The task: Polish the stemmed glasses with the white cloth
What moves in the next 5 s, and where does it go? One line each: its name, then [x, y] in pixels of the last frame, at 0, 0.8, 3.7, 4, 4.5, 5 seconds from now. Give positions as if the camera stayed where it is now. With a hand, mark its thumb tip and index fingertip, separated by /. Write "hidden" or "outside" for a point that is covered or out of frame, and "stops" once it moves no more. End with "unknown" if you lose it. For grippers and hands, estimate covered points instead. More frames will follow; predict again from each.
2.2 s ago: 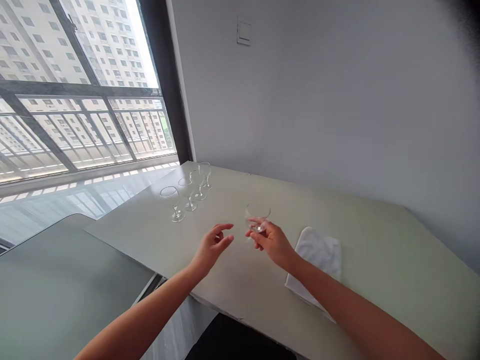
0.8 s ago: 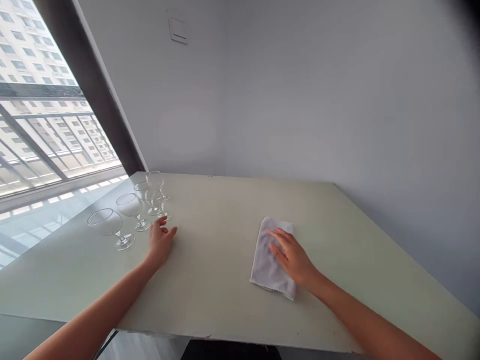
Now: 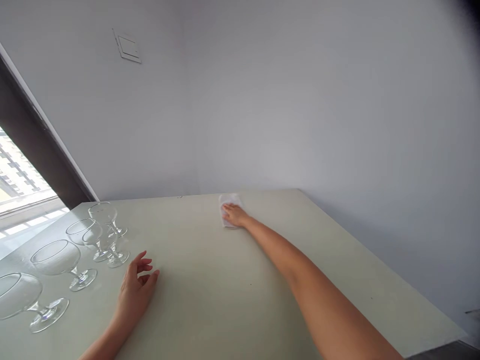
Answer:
white cloth: [230, 209] [277, 228] [295, 267] [256, 247] [208, 282] [213, 278]
clear stemmed glass: [106, 241] [106, 241] [193, 231] [199, 243] [194, 246] [199, 250]
left hand: [158, 268]/[147, 252] [161, 269]/[152, 251] [198, 240]/[190, 228] [207, 253]/[189, 234] [206, 252]/[194, 234] [207, 255]/[198, 236]
right hand: [222, 216]/[223, 207] [269, 232]/[273, 221] [298, 240]/[303, 239] [258, 230]/[262, 221] [208, 259]/[203, 240] [207, 268]/[200, 260]

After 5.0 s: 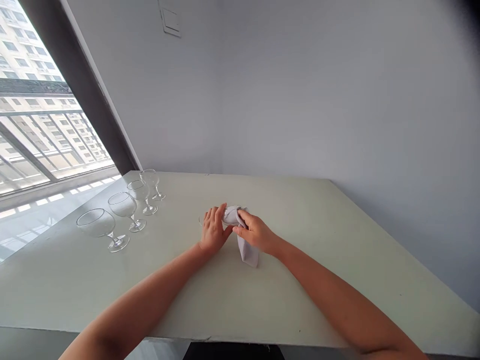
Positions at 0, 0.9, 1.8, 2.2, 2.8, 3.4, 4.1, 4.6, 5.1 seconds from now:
white cloth: [243, 236] [237, 234] [236, 231] [244, 218] [243, 224] [242, 229] [270, 187] [238, 216] [255, 209]
clear stemmed glass: [227, 217] [230, 217] [233, 215] [240, 208] [238, 208] [240, 212] [236, 208] [237, 220] [246, 214]
left hand: [233, 223]/[226, 205] [235, 224]/[231, 201] [231, 220]/[228, 216] [233, 218]/[234, 211] [229, 216]/[232, 210] [231, 218]/[232, 212] [228, 217]/[227, 219] [234, 225]/[230, 229] [238, 224]/[239, 219]
right hand: [236, 230]/[229, 223] [239, 225]/[239, 225] [240, 223]/[237, 219] [246, 219]/[242, 214] [244, 219]/[241, 213] [244, 218]/[241, 214] [279, 196]/[267, 184] [246, 212]/[240, 217] [256, 198]/[250, 203]

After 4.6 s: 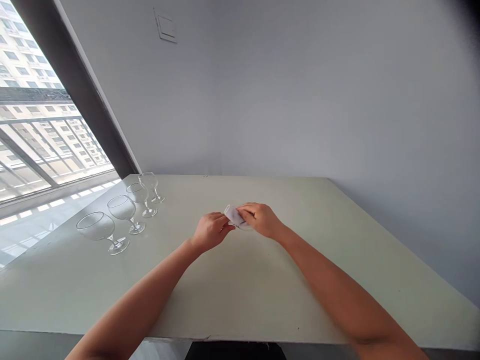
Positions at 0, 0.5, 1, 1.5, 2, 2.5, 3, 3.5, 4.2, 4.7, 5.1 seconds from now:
white cloth: [235, 215] [251, 208] [243, 203] [239, 212] [239, 219] [233, 237] [237, 215] [227, 232] [234, 228] [231, 243] [241, 236]
clear stemmed glass: [235, 219] [243, 213] [239, 208] [241, 207] [231, 211] [221, 214] [212, 211] [211, 211] [209, 206] [217, 216] [284, 184]
left hand: [231, 225]/[227, 228] [235, 223]/[236, 218] [230, 224]/[231, 211] [234, 224]/[236, 208] [233, 218]/[223, 201] [229, 215]/[227, 208] [218, 204]/[210, 204] [216, 203]/[217, 209] [220, 210]/[207, 197] [233, 221]/[217, 201] [244, 235]/[239, 214]
right hand: [242, 211]/[237, 216] [252, 196]/[246, 202] [245, 205]/[244, 200] [235, 215]/[231, 212] [229, 226]/[229, 225] [235, 240]/[229, 240] [239, 225]/[239, 225] [232, 240]/[226, 245] [234, 217]/[234, 227] [232, 224]/[227, 217] [276, 193]/[275, 192]

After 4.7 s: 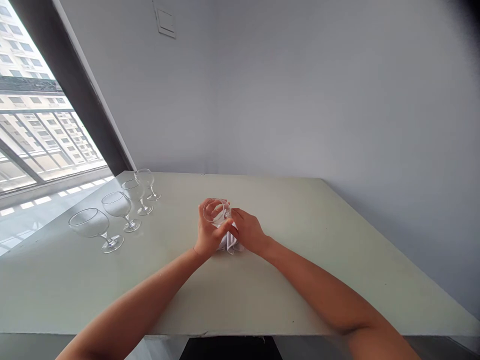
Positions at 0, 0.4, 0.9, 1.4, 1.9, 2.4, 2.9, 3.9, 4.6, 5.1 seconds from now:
white cloth: [229, 241] [239, 234] [239, 235] [233, 231] [231, 227] [240, 220] [242, 227] [262, 203] [234, 217] [235, 218]
clear stemmed glass: [218, 213] [282, 183] [300, 184] [317, 185] stops
clear stemmed glass: [145, 182] [145, 182] [145, 182] [145, 182] [145, 182] [144, 183] [190, 175] [218, 199] [226, 209] [230, 210]
left hand: [233, 219]/[216, 199] [242, 233]/[237, 213] [237, 230]/[236, 217] [222, 218]/[223, 210] [194, 202]/[186, 196] [157, 184]/[150, 187] [194, 184]/[193, 181] [223, 209]/[211, 195] [231, 216]/[221, 199] [228, 215]/[228, 201]
right hand: [230, 222]/[226, 216] [274, 193]/[272, 192] unknown

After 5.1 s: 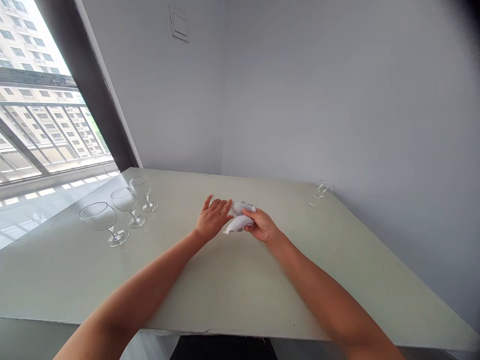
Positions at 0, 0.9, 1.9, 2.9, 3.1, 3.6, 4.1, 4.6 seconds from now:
white cloth: [240, 218] [256, 234] [275, 190] [255, 210] [252, 208] [241, 212] [238, 215] [234, 230]
clear stemmed glass: [235, 210] [241, 223] [239, 212] [247, 211] [246, 211] [247, 206] [249, 203] [233, 209]
left hand: [233, 215]/[233, 201] [235, 219]/[231, 239] [233, 215]/[226, 226] [239, 222]/[238, 221] [238, 221]/[237, 209] [239, 228]/[231, 203] [240, 225]/[239, 202] [239, 211]/[235, 200]
right hand: [240, 210]/[237, 210] [252, 233]/[250, 231] [273, 194]/[269, 186] [254, 199]/[250, 202] [260, 196]/[253, 200] [249, 206]/[241, 205] [240, 212]/[235, 207] [234, 223]/[229, 220]

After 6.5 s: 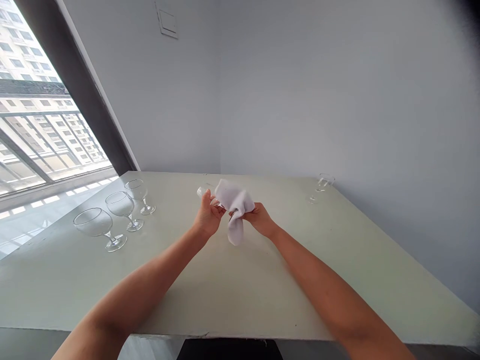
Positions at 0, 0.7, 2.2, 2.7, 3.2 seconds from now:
white cloth: [235, 207] [223, 251] [232, 249] [232, 249] [228, 245]
clear stemmed glass: [209, 197] hidden [307, 183] stops
right hand: [238, 215]/[234, 214] [229, 238]/[229, 235] [297, 194]/[298, 195] [257, 214]/[257, 217] [229, 232]/[228, 228]

